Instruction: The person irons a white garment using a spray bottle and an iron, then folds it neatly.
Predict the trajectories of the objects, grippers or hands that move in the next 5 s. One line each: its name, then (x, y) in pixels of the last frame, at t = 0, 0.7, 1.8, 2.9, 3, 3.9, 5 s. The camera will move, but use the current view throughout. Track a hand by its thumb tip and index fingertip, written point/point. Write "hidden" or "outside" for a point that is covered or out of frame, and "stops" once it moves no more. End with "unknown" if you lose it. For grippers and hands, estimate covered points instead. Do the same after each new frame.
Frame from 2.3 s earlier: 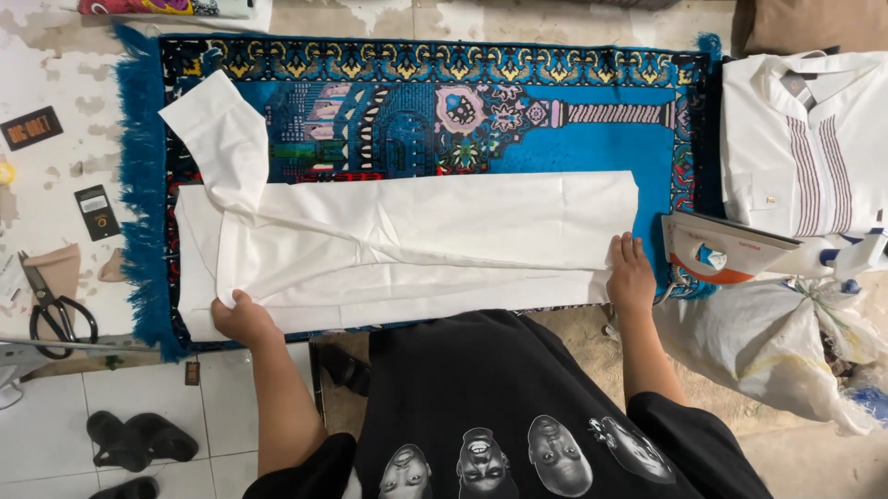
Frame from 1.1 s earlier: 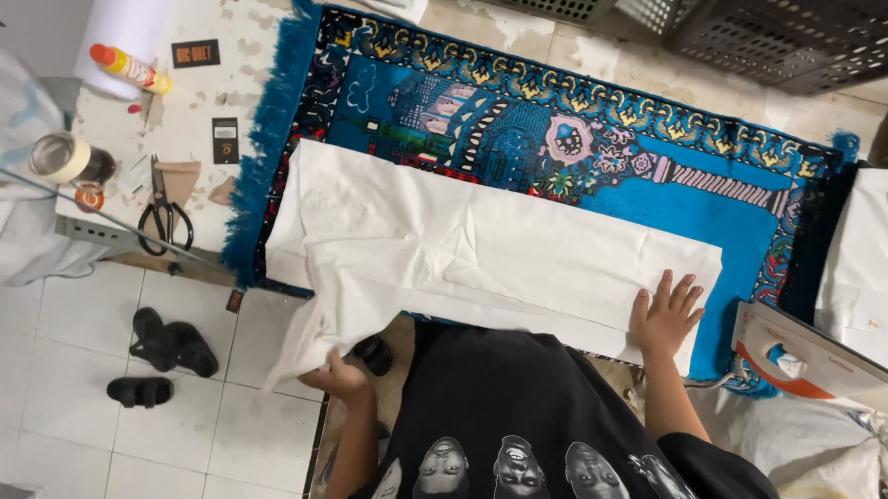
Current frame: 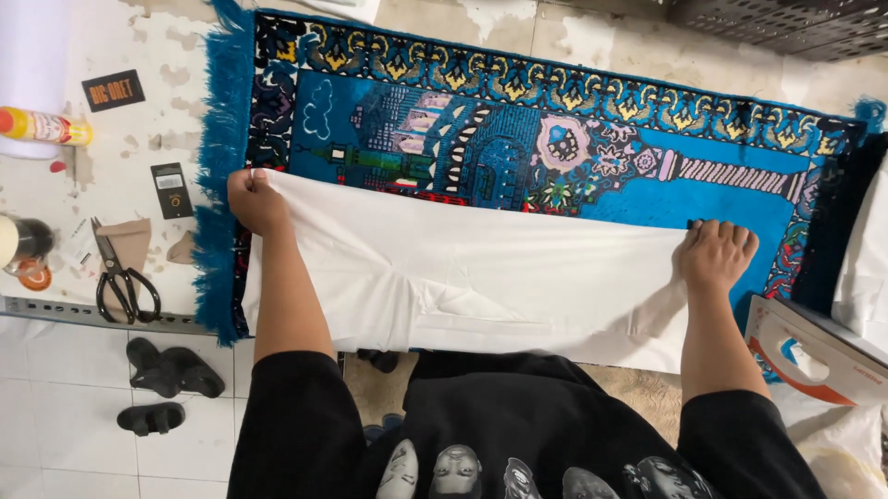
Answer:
white spray bottle with blue nozzle: outside outside hidden outside outside (577, 415) (447, 390)
left hand: (254, 170)/(257, 173) (379, 221)/(352, 193) (504, 259)/(505, 225) (512, 369)/(526, 334) (500, 363)/(509, 329) (311, 217)/(294, 190) (256, 163)/(256, 163)
right hand: (701, 221)/(709, 233) (628, 282)/(677, 260) (592, 285)/(618, 252) outside outside (550, 406)/(564, 388) (428, 381)/(440, 360)

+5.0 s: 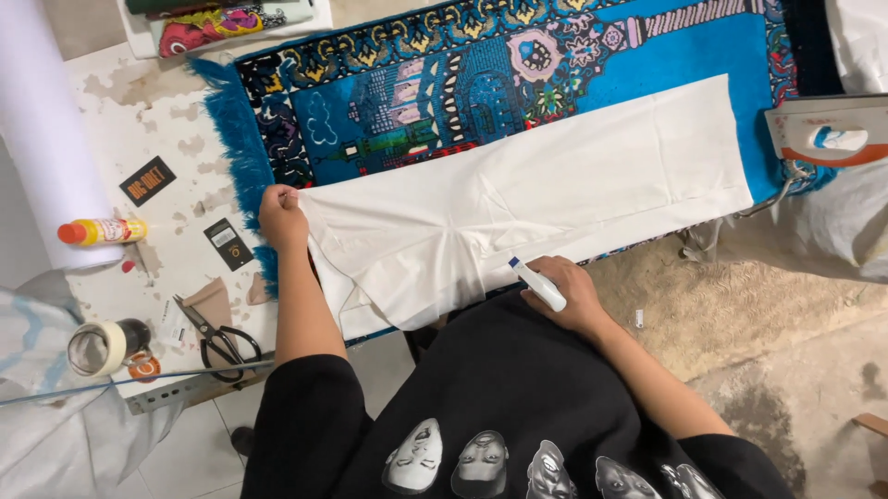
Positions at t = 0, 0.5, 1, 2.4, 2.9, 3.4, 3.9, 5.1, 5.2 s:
white spray bottle with blue nozzle: (542, 287) (495, 281) (509, 294) (756, 223) outside outside outside stops
left hand: (289, 190)/(289, 190) (291, 185)/(281, 191) (295, 286)/(298, 283) (606, 239)/(612, 212) (606, 227)/(615, 208) (598, 228)/(609, 208) (563, 238)/(568, 229) (592, 237)/(593, 210) (584, 242)/(584, 215)
right hand: (521, 292)/(523, 272) (486, 289)/(481, 269) (499, 300)/(497, 284) (702, 240)/(709, 220) outside outside (806, 201)/(807, 200) (711, 131)/(727, 101) (709, 130)/(725, 99)

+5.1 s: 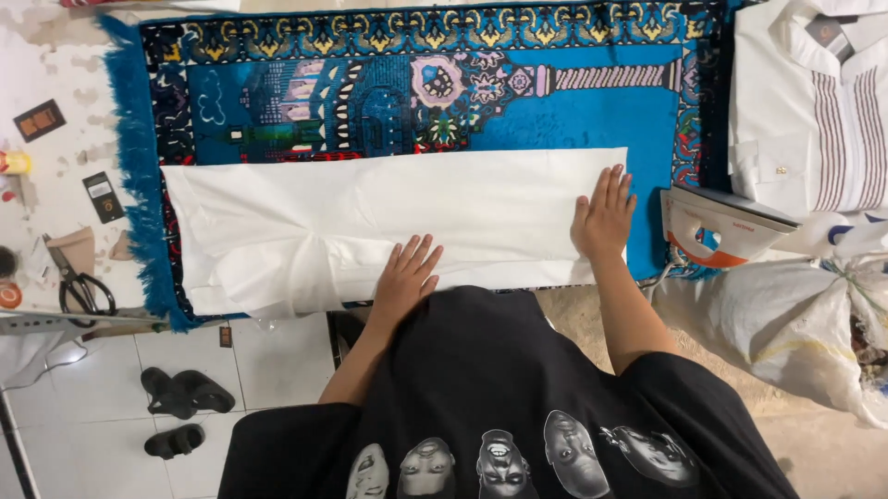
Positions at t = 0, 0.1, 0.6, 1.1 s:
white and orange iron: (721, 231) (721, 231) (721, 231) (683, 228)
left hand: (438, 276)/(444, 249) (434, 278)/(439, 252) (384, 274)/(358, 250) (339, 273)/(317, 255)
right hand: (584, 200)/(609, 174) (582, 198)/(607, 171) (658, 262)/(717, 276) (682, 240)/(685, 256)

